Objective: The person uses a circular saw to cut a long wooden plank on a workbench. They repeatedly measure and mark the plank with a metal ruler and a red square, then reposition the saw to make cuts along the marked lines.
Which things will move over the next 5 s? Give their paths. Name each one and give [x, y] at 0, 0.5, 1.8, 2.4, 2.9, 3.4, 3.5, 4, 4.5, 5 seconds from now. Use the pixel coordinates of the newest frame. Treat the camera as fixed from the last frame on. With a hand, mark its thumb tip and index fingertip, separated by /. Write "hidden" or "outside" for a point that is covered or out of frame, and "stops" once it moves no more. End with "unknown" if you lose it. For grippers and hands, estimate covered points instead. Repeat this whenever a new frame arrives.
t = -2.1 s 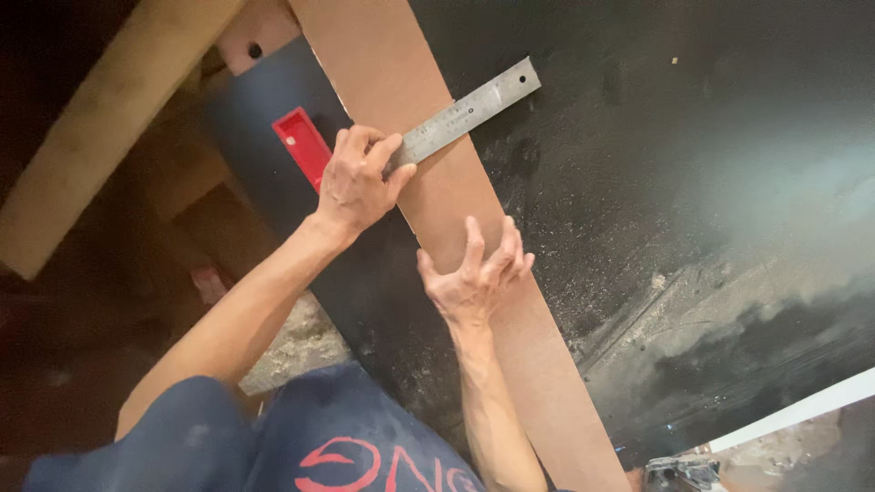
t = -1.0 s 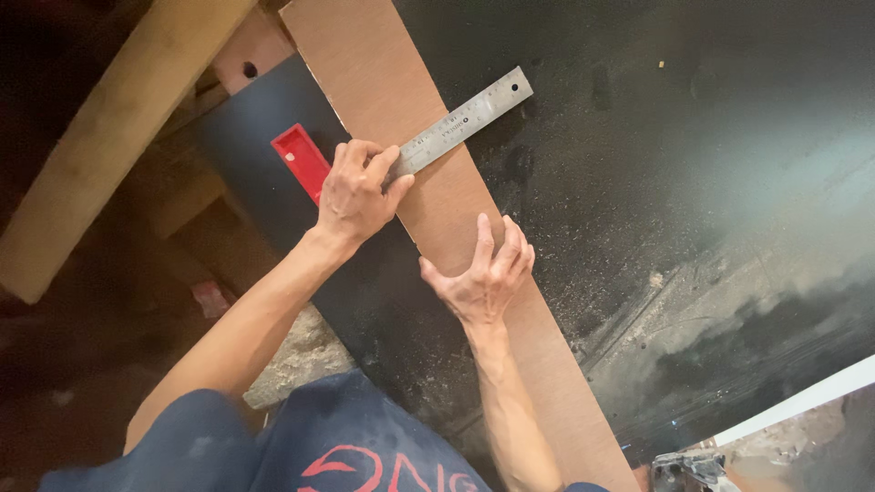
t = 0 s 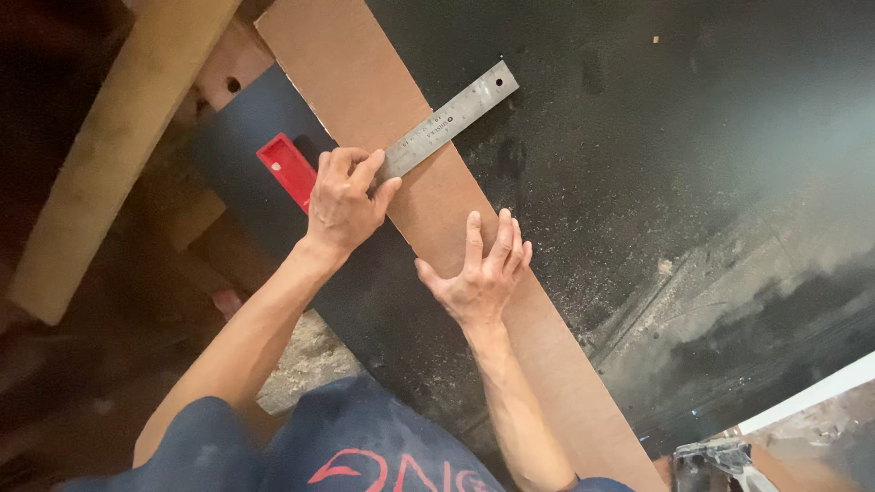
metal try square with red handle: [399, 157] [396, 158] [453, 293] outside outside [623, 475] [624, 474] [619, 477] [620, 476] [607, 471]
long brown plywood plank: [451, 228] [450, 229] [483, 251] [483, 251] [483, 251] [522, 336] [523, 340] [541, 366] [544, 370] [530, 359]
left hand: [393, 185]/[380, 155] [393, 185]/[379, 156] [436, 325]/[428, 301] outside/[539, 488] outside outside/[608, 479] [609, 491]/[608, 477] [610, 491]/[608, 476] [610, 491]/[608, 476] [595, 487]/[594, 476]
right hand: [420, 260]/[475, 213] [421, 262]/[475, 215] [465, 391]/[530, 383] outside outside outside outside outside outside/[633, 491] outside

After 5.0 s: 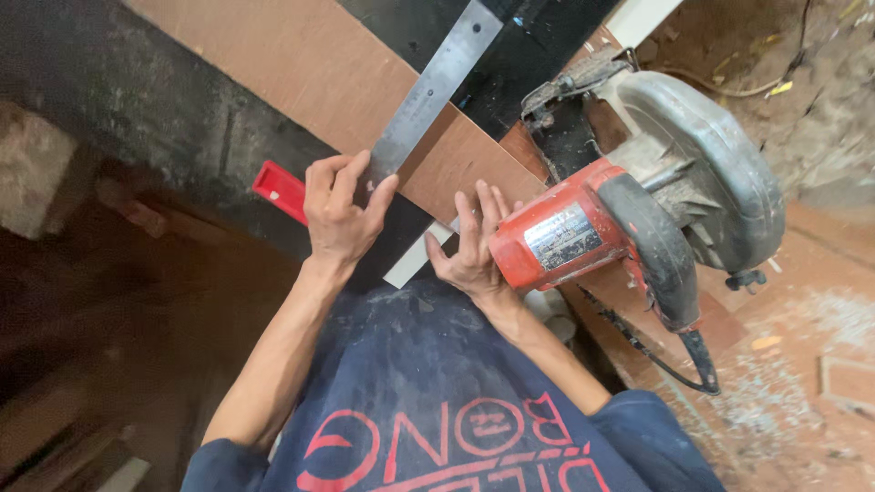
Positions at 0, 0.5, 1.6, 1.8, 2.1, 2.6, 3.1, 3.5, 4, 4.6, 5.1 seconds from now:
metal try square with red handle: [392, 148] [392, 155] [404, 160] [421, 153] [425, 149] [422, 148] [423, 148] [418, 144] outside outside outside
long brown plywood plank: [280, 48] [254, 37] [259, 29] [283, 41] [298, 49] [327, 65] [266, 13] outside stops
left hand: [390, 181]/[366, 155] [389, 185]/[366, 160] [402, 192]/[379, 167] [416, 186]/[396, 160] [420, 182]/[398, 155] [416, 181]/[396, 154] [417, 180]/[397, 153] [410, 179]/[387, 152] [188, 14]/outside outside outside
right hand: [432, 231]/[465, 193] [463, 244]/[497, 212] [442, 259]/[473, 226] [409, 249]/[434, 210] [421, 223]/[436, 180] [429, 214]/[441, 170] unknown

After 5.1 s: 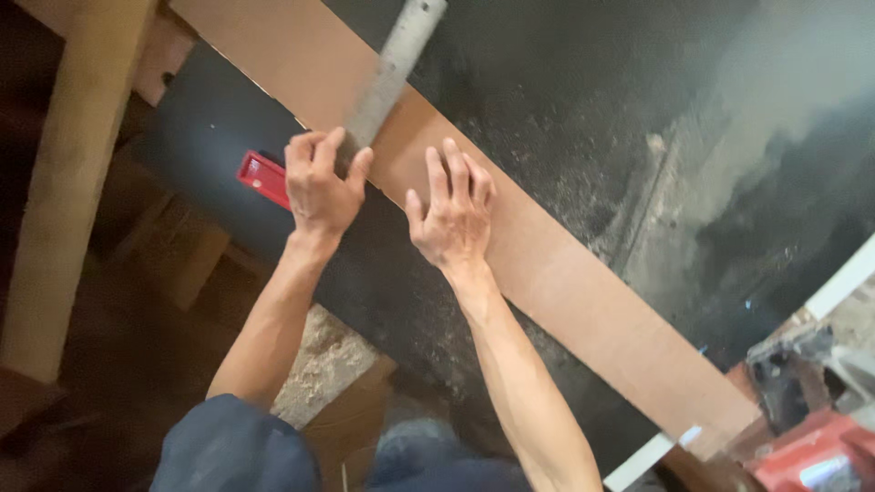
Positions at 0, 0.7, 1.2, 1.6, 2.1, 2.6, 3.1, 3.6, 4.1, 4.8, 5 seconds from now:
metal try square with red handle: [360, 130] [490, 324] [484, 253] [389, 146] [373, 129] [355, 86] [348, 90] [346, 92] [347, 85] [536, 171] [494, 171]
left hand: [365, 153]/[339, 131] [479, 352]/[470, 341] [480, 279]/[460, 254] [393, 175]/[370, 147] [370, 161]/[347, 132] [354, 117]/[331, 86] [350, 121]/[326, 87] [348, 119]/[325, 88] [353, 116]/[326, 85] [549, 212]/[518, 185] [494, 207]/[470, 177]
right hand: [412, 193]/[433, 149] [598, 472]/[628, 458] [562, 376]/[591, 359] [477, 226]/[497, 199] [429, 153]/[441, 131] [424, 146]/[435, 121] [420, 150]/[432, 125] [420, 152]/[433, 128] [421, 154]/[435, 129] [502, 263]/[507, 242] [460, 257]/[460, 239]

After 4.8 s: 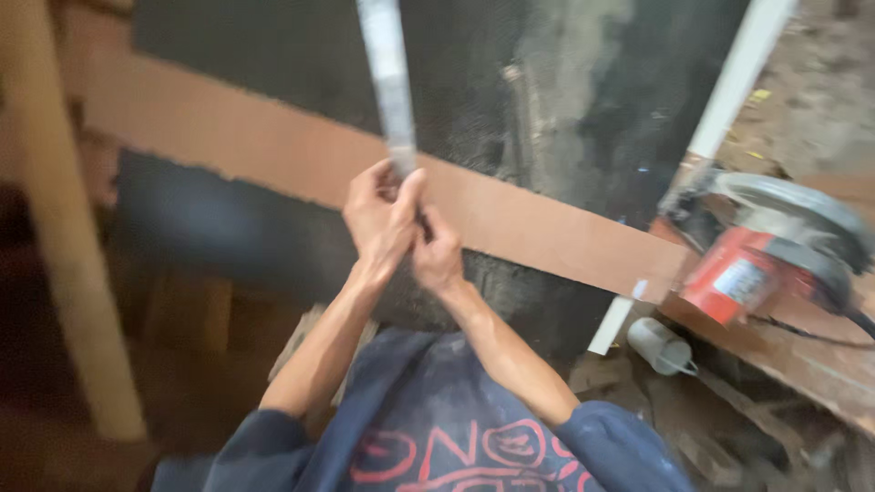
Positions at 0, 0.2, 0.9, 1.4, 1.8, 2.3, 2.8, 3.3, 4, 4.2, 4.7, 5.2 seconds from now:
metal try square with red handle: [399, 144] [368, 157] [267, 168] [278, 172] [267, 161] [233, 130] [234, 133] [233, 129] [236, 130] [232, 131] [325, 146] [528, 219]
long brown plywood plank: [390, 184] [390, 184] [418, 205] [420, 214] [418, 208] [390, 190] [384, 188] [388, 186] [388, 184] [392, 176] stops
left hand: [414, 174]/[389, 161] [377, 185]/[352, 169] [274, 197]/[243, 179] [284, 197]/[254, 179] [273, 189]/[242, 172] [244, 157]/[212, 138] [247, 159]/[215, 140] [244, 157]/[213, 136] [247, 157]/[216, 138] [242, 152]/[207, 136] [353, 163]/[329, 162] [542, 254]/[512, 241]
right hand: [410, 222]/[409, 204] [375, 231]/[371, 217] [304, 195]/[289, 114] [305, 187]/[295, 121] [297, 189]/[290, 115] [268, 155]/[262, 110] [266, 158]/[261, 113] [266, 159]/[261, 114] [267, 158]/[262, 113] [267, 160]/[259, 110] [375, 229]/[367, 193] [540, 299]/[541, 281]

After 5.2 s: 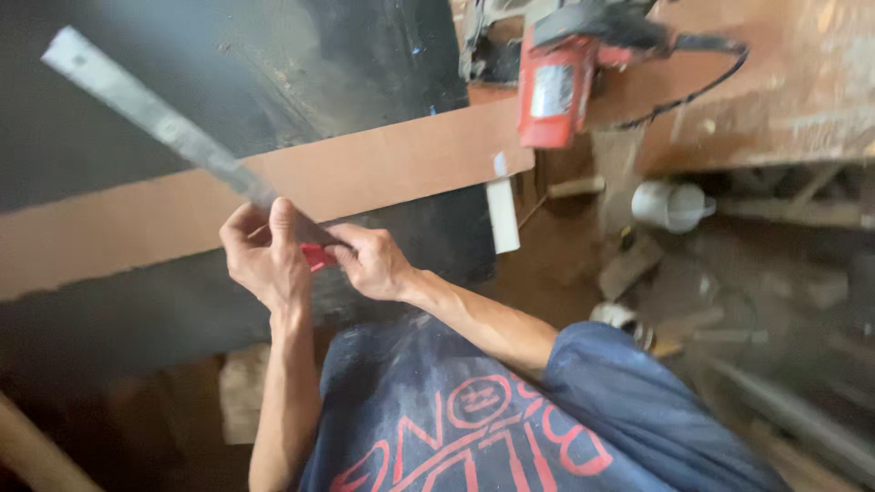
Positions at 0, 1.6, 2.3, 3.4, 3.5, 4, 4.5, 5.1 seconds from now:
metal try square with red handle: [239, 180] outside outside outside outside [510, 129] [279, 416] outside
left hand: [280, 205]/[256, 210] [462, 149]/[396, 141] [459, 152]/[393, 143] [453, 148]/[390, 136] [453, 149]/[392, 137] [451, 201]/[408, 214] [378, 373]/[363, 383] [245, 394]/[238, 397]
right hand: [331, 247]/[321, 229] outside outside unknown

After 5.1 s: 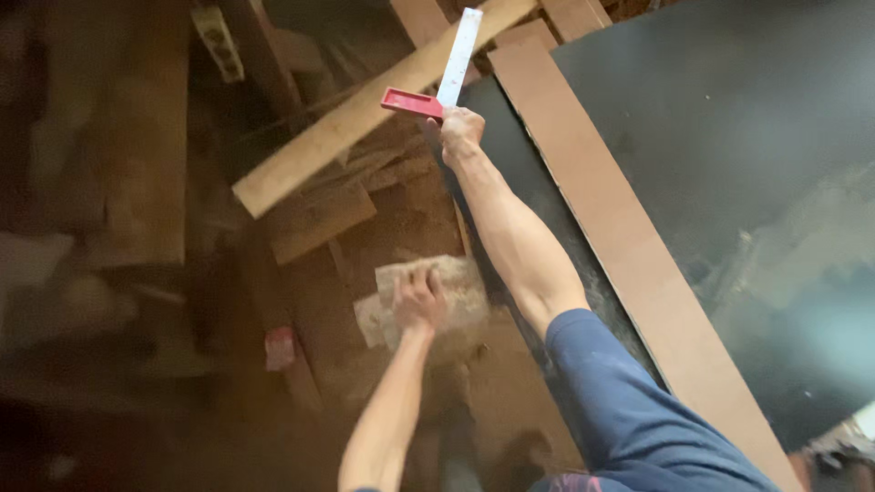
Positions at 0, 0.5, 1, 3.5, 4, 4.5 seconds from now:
metal try square with red handle: [447, 89] [449, 49] [460, 44] hidden hidden hidden
red and grey circular saw: [845, 462] [845, 462] [845, 462] outside outside outside
left hand: [437, 271]/[428, 265] [438, 271]/[423, 266] [434, 270]/[418, 265] [677, 346]/[670, 287] unknown
right hand: [445, 104]/[438, 107] [431, 65]/[428, 74] [450, 153]/[444, 160] outside outside outside

